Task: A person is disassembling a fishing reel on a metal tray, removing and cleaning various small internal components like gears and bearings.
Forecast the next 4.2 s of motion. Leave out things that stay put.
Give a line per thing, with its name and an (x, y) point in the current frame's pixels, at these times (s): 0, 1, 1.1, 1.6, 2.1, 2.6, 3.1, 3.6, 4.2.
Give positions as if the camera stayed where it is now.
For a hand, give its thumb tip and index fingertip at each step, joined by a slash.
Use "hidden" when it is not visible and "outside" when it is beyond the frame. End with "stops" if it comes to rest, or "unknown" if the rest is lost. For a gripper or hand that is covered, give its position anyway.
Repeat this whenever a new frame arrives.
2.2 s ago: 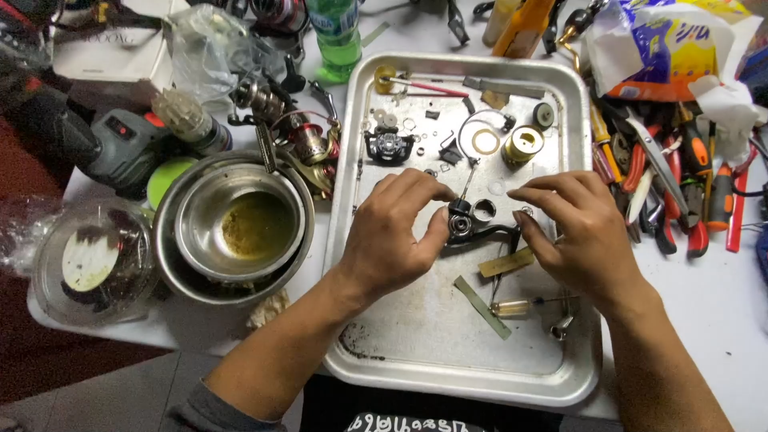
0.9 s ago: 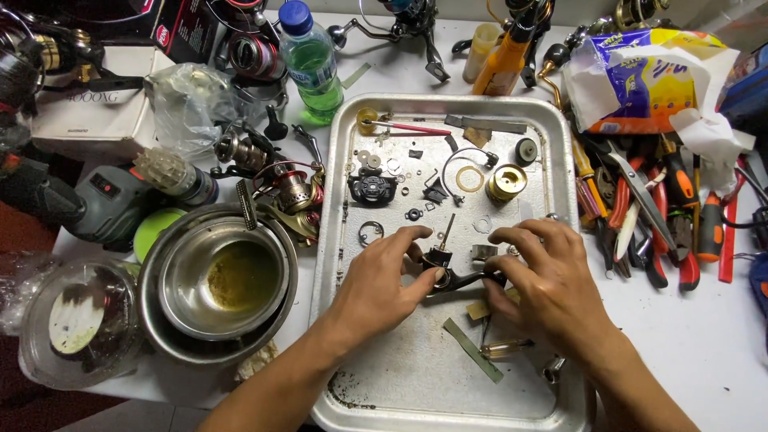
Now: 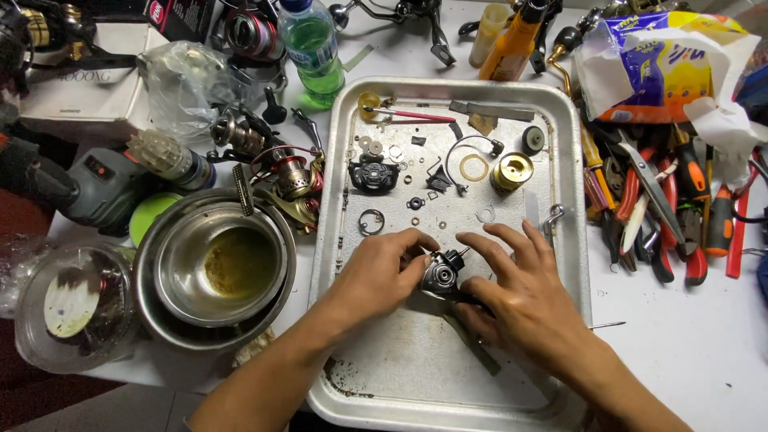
black fishing reel body: (440, 277) (472, 270) (473, 267) (473, 268) (478, 272) (473, 295) (478, 309) (467, 305) (467, 315)
left hand: (430, 259)/(438, 251) (453, 280)/(450, 267) (456, 284)/(456, 270) (454, 277)/(449, 252) (453, 261)/(467, 248) (457, 306)/(475, 270) (473, 341)/(488, 287) (470, 337)/(474, 269) (461, 300)/(470, 279)
right hand: (455, 311)/(472, 295) (473, 272)/(485, 274) (476, 270)/(480, 270) (483, 273)/(485, 273) (485, 274)/(485, 270) (480, 274)/(491, 280) (481, 284)/(478, 268) (473, 283)/(473, 263) (470, 284)/(471, 264)

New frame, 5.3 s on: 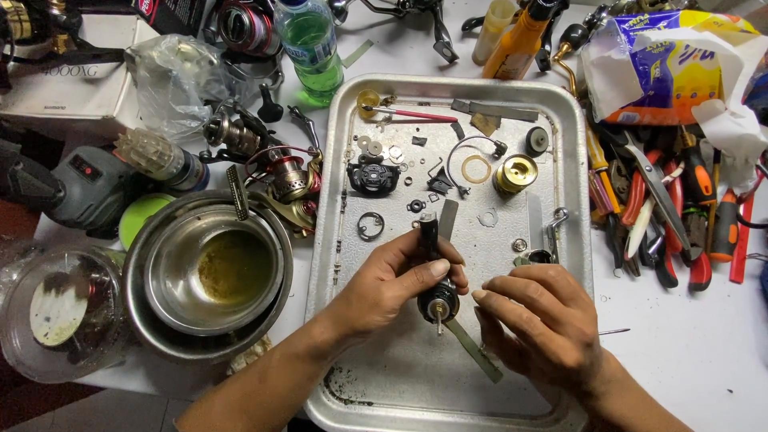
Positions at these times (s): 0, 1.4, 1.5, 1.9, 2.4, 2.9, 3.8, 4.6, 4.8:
left hand: (446, 267)/(458, 260) (455, 273)/(471, 251) (456, 274)/(471, 252) (465, 305)/(473, 254) (465, 312)/(472, 258) (460, 307)/(467, 257) (453, 287)/(444, 252) (445, 281)/(448, 257) (442, 277)/(451, 262)
right hand: (481, 303)/(480, 298) (477, 307)/(478, 297) (478, 308)/(479, 298) (478, 311)/(483, 310) (480, 312)/(490, 319) (477, 308)/(482, 313) (488, 305)/(501, 295) (462, 301)/(477, 291) (455, 305)/(470, 291)

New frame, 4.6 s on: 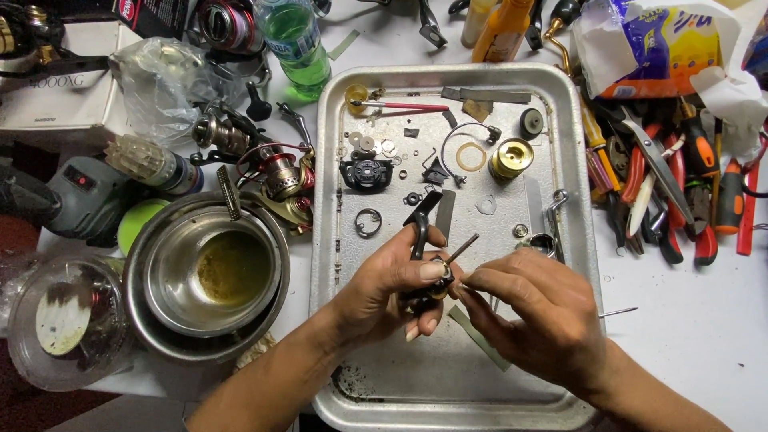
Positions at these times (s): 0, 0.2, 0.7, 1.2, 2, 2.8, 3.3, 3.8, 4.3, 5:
black fishing reel body: (426, 283) (428, 279) (424, 281) (425, 278) (419, 273) (418, 272) (418, 269) (419, 269) (418, 268) (431, 263)
left hand: (438, 269)/(442, 246) (434, 266)/(445, 251) (432, 257)/(445, 254) (437, 258)/(440, 249) (439, 256)/(433, 237) (435, 250)/(430, 234) (433, 248)/(433, 230) (434, 246)/(432, 227) (434, 246)/(432, 223) (435, 266)/(447, 224)
right hand: (455, 289)/(468, 277) (447, 293)/(461, 278) (443, 286)/(449, 268) (450, 280)/(450, 265) (457, 275)/(449, 262) (459, 274)/(446, 257) (460, 275)/(452, 261) (453, 269)/(454, 259) (455, 269)/(455, 257) (457, 277)/(457, 252)

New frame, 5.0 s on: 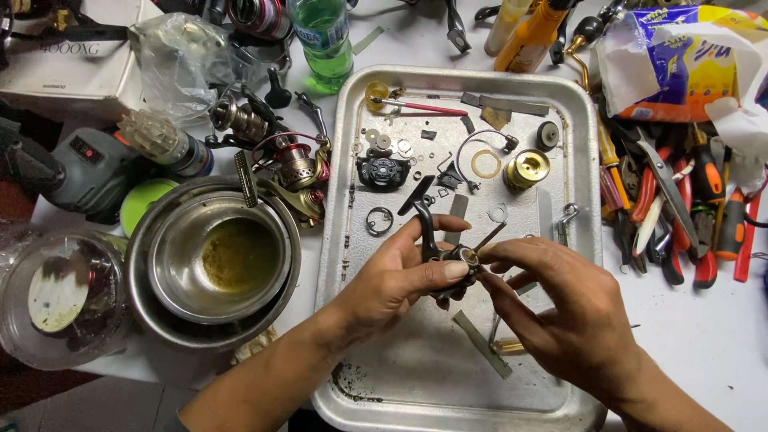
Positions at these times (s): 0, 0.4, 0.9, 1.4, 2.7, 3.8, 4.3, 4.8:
black fishing reel body: (451, 266) (450, 272) (443, 272) (434, 268) (411, 228) stops
metal tweezers: (496, 322) (496, 322) (502, 312) (501, 284) (457, 282) stops
left hand: (458, 269)/(468, 228) (453, 283)/(470, 228) (440, 295)/(463, 221) (417, 282)/(451, 222) (411, 252)/(401, 205) (413, 255)/(397, 206) (419, 257)/(400, 207) (422, 257)/(402, 206)
right hand: (480, 282)/(484, 257) (514, 277)/(515, 254) (492, 306)/(541, 309) (490, 299)/(511, 297) (448, 295)/(457, 291) (450, 293)/(459, 295) stops

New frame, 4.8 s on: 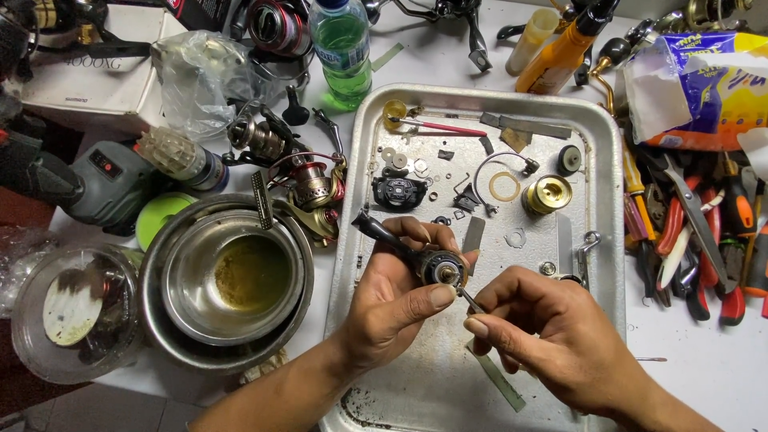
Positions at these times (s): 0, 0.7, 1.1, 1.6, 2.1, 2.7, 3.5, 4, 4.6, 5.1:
metal tweezers: (480, 312) (482, 309) (482, 306) (485, 306) (476, 317) (477, 312) (480, 310) (479, 312) (485, 303) (504, 296)
left hand: (444, 296)/(425, 240) (444, 292)/(428, 238) (445, 293)/(431, 235) (453, 290)/(426, 243) (452, 297)/(418, 250) (438, 289)/(428, 247) (450, 289)/(424, 246) (452, 285)/(426, 249) (444, 285)/(431, 230) (436, 277)/(439, 234)
right hand: (471, 327)/(481, 330) (471, 322)/(481, 322) (474, 321)/(485, 321) (473, 316)/(482, 306) (466, 331)/(478, 332) (469, 327)/(478, 330) (471, 325)/(485, 329) (471, 323)/(482, 329) (478, 319)/(485, 319) (456, 323)/(478, 296)

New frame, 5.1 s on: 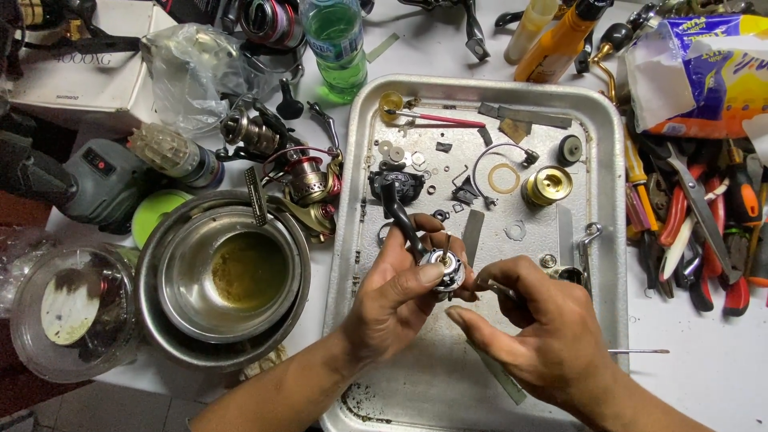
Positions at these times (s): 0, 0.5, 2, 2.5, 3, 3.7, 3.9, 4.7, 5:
black fishing reel body: (439, 269) (442, 266) (440, 269) (434, 268) (440, 266) (455, 289) stops
metal tweezers: (503, 290) (499, 297) (501, 421) (498, 334) (496, 289) (531, 323) (520, 316) (531, 312) (522, 311)
pinion gear and bearing assembly: hidden hidden hidden hidden hidden (479, 291) (478, 296) (488, 299) (498, 295)
left hand: (432, 272)/(436, 228) (440, 273)/(438, 232) (442, 284)/(446, 225) (435, 279)/(437, 219) (456, 288)/(446, 205) (486, 314)/(462, 216) (487, 316)/(467, 227) (484, 314)/(461, 269) (486, 309)/(461, 246)
right hand: (454, 318)/(476, 290) (464, 300)/(470, 282) outside/(456, 429) (560, 405)/(526, 359) (496, 306)/(506, 288) (493, 316)/(494, 286) (489, 308)/(494, 298) (504, 304)/(519, 308) (523, 303)/(530, 301)

